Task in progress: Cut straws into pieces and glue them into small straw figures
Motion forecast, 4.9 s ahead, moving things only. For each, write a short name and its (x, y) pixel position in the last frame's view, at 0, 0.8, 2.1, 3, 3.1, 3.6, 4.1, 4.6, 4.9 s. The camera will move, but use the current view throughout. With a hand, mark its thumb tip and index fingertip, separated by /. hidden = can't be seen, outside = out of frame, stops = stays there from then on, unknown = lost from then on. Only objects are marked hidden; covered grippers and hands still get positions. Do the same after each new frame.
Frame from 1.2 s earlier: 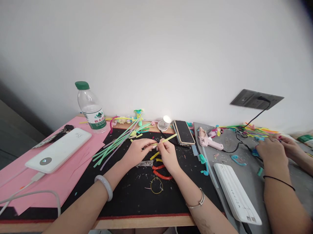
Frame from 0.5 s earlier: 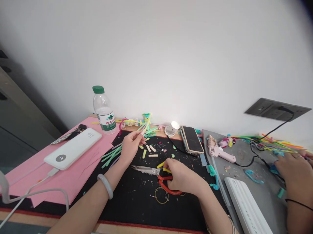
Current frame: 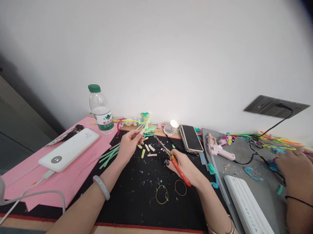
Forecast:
light yellow-green straw: (145, 125) (162, 133) (156, 142) stops
red and yellow handled scissors: (172, 158) (170, 159) (160, 166) (160, 166) (160, 166) (160, 165) (161, 165) (160, 168) (160, 168)
short yellow-green straw piece: hidden hidden (144, 134) (149, 139) (148, 138) (146, 139) (145, 140) (147, 142) (145, 145)
left hand: (144, 133)/(144, 135) (155, 143)/(153, 148) (146, 135)/(143, 140) (149, 140)/(150, 141) (147, 139)/(149, 138) (145, 136)/(148, 133) (139, 132)/(141, 128) (145, 141)/(147, 142) (142, 138)/(145, 137)
right hand: (168, 163)/(176, 163) (165, 161)/(176, 167) (186, 137)/(197, 132) (175, 145)/(175, 142) (168, 156)/(167, 154) (178, 175)/(167, 163) (181, 174)/(173, 165) (173, 158)/(172, 161) (171, 153)/(168, 155)

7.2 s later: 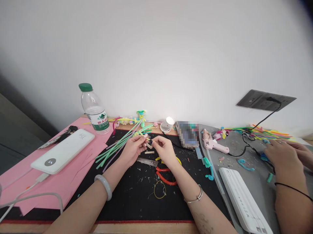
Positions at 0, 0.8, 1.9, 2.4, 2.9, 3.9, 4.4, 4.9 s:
light yellow-green straw: (148, 139) (153, 144) (154, 143) (152, 142) (138, 134) (143, 135) (144, 136) (147, 137)
pink hot glue gun: (209, 141) (209, 141) (209, 141) (209, 141) (209, 141) (209, 140) (209, 139) (218, 131)
left hand: (148, 136)/(148, 139) (155, 149)/(152, 155) (153, 145)/(153, 148) (149, 142)/(151, 145) (138, 136)/(138, 131) (143, 137)/(144, 136) (144, 137)/(145, 136) (146, 136)/(144, 137)
right hand: (153, 142)/(152, 145) (155, 140)/(159, 147) (159, 138)/(161, 146) (157, 139)/(160, 147) (156, 142)/(155, 144) (214, 141)/(217, 134) (216, 147)/(218, 140) (214, 138)/(214, 138)

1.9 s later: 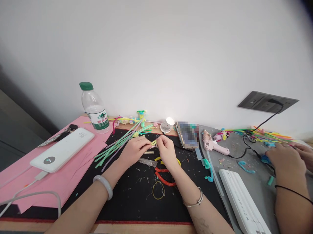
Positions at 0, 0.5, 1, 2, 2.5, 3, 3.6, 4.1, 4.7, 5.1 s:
light yellow-green straw: (153, 143) (152, 142) (137, 134) (142, 135) (143, 136) (147, 137) (150, 140) (149, 141) (149, 143) (152, 140)
pink hot glue gun: (209, 142) (209, 142) (209, 142) (209, 141) (209, 141) (219, 132) (182, 138) stops
left hand: (152, 145)/(152, 148) (149, 142)/(150, 145) (137, 136)/(138, 131) (142, 137)/(143, 136) (143, 137)/(145, 136) (146, 136)/(144, 137) (149, 137)/(145, 142) (148, 138)/(142, 142) (151, 140)/(150, 140) (153, 144)/(152, 141)
right hand: (159, 138)/(161, 147) (157, 139)/(160, 147) (156, 142)/(154, 144) (214, 142)/(217, 135) (216, 149)/(218, 141) (214, 139)/(215, 139) (179, 145)/(180, 151) stops

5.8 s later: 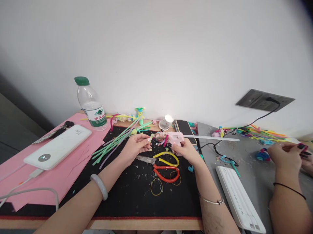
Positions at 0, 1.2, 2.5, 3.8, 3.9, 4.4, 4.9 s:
pink hot glue gun: (174, 137) (175, 136) (172, 140) (172, 140) (172, 139) (172, 140) (191, 129)
right hand: (171, 146)/(174, 147) (172, 143)/(172, 143) (172, 148)/(171, 148) (172, 147)/(172, 149) (172, 147)/(173, 148) (172, 147)/(173, 148) (189, 135)/(189, 135)

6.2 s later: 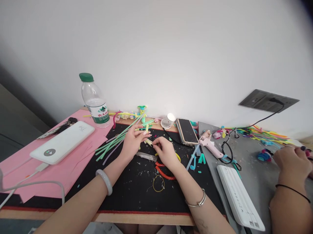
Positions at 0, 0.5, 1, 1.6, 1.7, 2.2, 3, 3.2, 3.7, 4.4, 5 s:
light yellow-green straw: (147, 128) (154, 134) (157, 137) (159, 138) (159, 138) (158, 139) (158, 143) (159, 144) (158, 143) (159, 143) (160, 141)
short pale pink straw piece: (150, 142) (159, 137) (160, 137) (160, 138) (160, 138) (160, 138) hidden hidden hidden hidden hidden
left hand: (147, 131)/(144, 128) (154, 138)/(154, 135) (156, 140)/(158, 137) (156, 142)/(159, 139) (156, 143)/(159, 139) (153, 143)/(159, 139) (157, 143)/(159, 141) (159, 144)/(161, 142) (158, 145)/(159, 148) (157, 143)/(159, 147) (158, 141)/(158, 142)
right hand: (156, 145)/(154, 145) (160, 142)/(160, 138) (161, 141)/(163, 140) (160, 141)/(160, 141) (160, 141)/(160, 141) (160, 141)/(160, 141) (162, 140)/(162, 138) (162, 140)/(162, 140) (161, 142)/(160, 141) (161, 141)/(161, 142) (163, 142)/(160, 137)

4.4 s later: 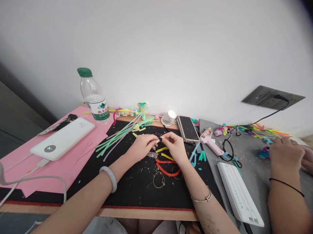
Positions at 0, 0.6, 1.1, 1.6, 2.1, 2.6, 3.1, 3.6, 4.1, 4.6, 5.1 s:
light yellow-green straw: (159, 140) (161, 138) (158, 135) (155, 132) stops
pink hot glue gun: (207, 138) (207, 138) (207, 138) (206, 136) (210, 132) (186, 135) (175, 138) (176, 137) (177, 137) (180, 135) (176, 138)
left hand: (157, 141)/(160, 144) (158, 139)/(158, 139) (157, 138)/(156, 135) (154, 135)/(153, 132) stops
right hand: (162, 138)/(162, 139) (164, 139)/(161, 134) (178, 133)/(173, 132) (210, 146)/(214, 139) (206, 138)/(215, 134) (181, 140)/(179, 138) (172, 144)/(176, 149) (172, 143)/(177, 147) (173, 142)/(178, 147) (174, 140)/(176, 142) (172, 144)/(177, 149)

